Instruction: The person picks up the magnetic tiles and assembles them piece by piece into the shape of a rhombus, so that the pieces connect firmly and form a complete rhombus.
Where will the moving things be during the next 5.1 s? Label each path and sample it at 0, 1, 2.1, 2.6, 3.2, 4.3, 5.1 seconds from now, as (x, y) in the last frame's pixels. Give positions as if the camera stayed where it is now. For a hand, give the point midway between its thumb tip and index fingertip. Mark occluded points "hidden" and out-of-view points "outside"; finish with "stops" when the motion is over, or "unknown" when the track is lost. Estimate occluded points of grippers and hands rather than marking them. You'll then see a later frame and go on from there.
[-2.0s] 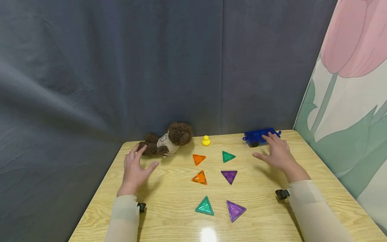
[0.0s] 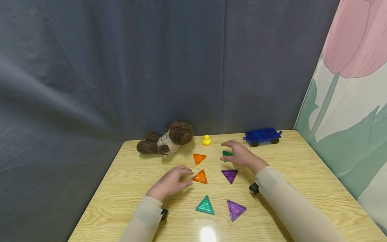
orange triangular magnetic tile: (201, 177) (197, 175) (181, 169) (180, 169) (182, 170) (187, 170) (187, 171)
left hand: (197, 178) (199, 183) (184, 177) (183, 177) (185, 178) stops
right hand: (226, 151) (216, 157) (208, 158) (208, 162) (210, 165) (208, 158) (207, 162)

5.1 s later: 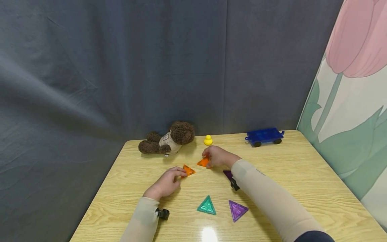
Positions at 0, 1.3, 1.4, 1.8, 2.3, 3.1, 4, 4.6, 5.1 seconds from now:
orange triangular magnetic tile: (188, 171) (187, 172) (187, 172) (187, 172) (189, 172) (195, 170) (200, 169) stops
left hand: (188, 178) (189, 178) (189, 178) (190, 179) (192, 178) (198, 177) (202, 178) stops

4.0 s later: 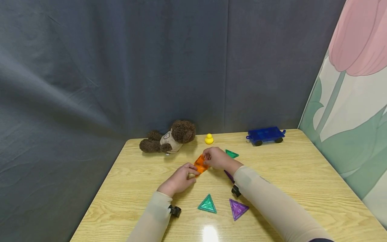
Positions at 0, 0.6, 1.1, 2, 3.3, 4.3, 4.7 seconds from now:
left hand: (203, 177) (203, 177) (203, 177) (200, 182) (213, 201) stops
right hand: (208, 161) (210, 166) stops

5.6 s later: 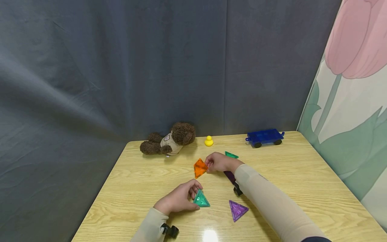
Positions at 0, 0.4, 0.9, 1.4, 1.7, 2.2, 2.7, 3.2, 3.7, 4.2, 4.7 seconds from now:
green triangular magnetic tile: (201, 200) (199, 194) (197, 190) (192, 181) (190, 178) (189, 174) (189, 172) (189, 171) (190, 169) stops
left hand: (205, 199) (204, 191) (200, 185) (194, 176) (192, 173) (191, 170) (192, 169) (192, 168) (194, 166) stops

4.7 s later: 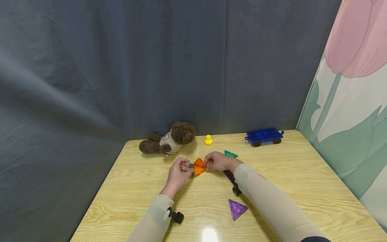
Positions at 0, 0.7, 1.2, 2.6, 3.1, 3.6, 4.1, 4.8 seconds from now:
purple triangular magnetic tile: (229, 175) (229, 175) (229, 175) (229, 175) (229, 175) (229, 175) (231, 175) (238, 174)
right hand: (210, 169) (210, 169) (210, 169) (214, 166) (226, 168) (232, 171) (233, 173) (241, 175)

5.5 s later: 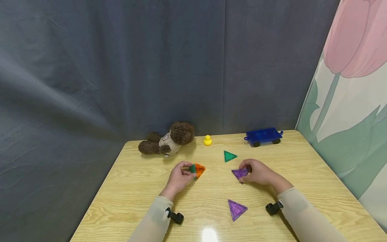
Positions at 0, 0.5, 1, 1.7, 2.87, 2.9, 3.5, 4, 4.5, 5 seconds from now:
purple triangular magnetic tile: (240, 174) (244, 170) (249, 163) (256, 154) (264, 149) (264, 149) (263, 149) (258, 149) (250, 152) (243, 156)
purple triangular magnetic tile: (236, 210) (236, 210) (236, 210) (236, 210) (236, 210) (236, 211) (237, 207) (233, 196) (230, 188) (228, 186)
left hand: (199, 170) (199, 170) (199, 170) (203, 169) (239, 211) (239, 212) (238, 213) (234, 204) (232, 199) (230, 196)
right hand: (244, 175) (247, 170) (255, 165) (262, 157) (270, 150) (269, 150) (269, 151) (265, 153) (258, 157) (250, 158)

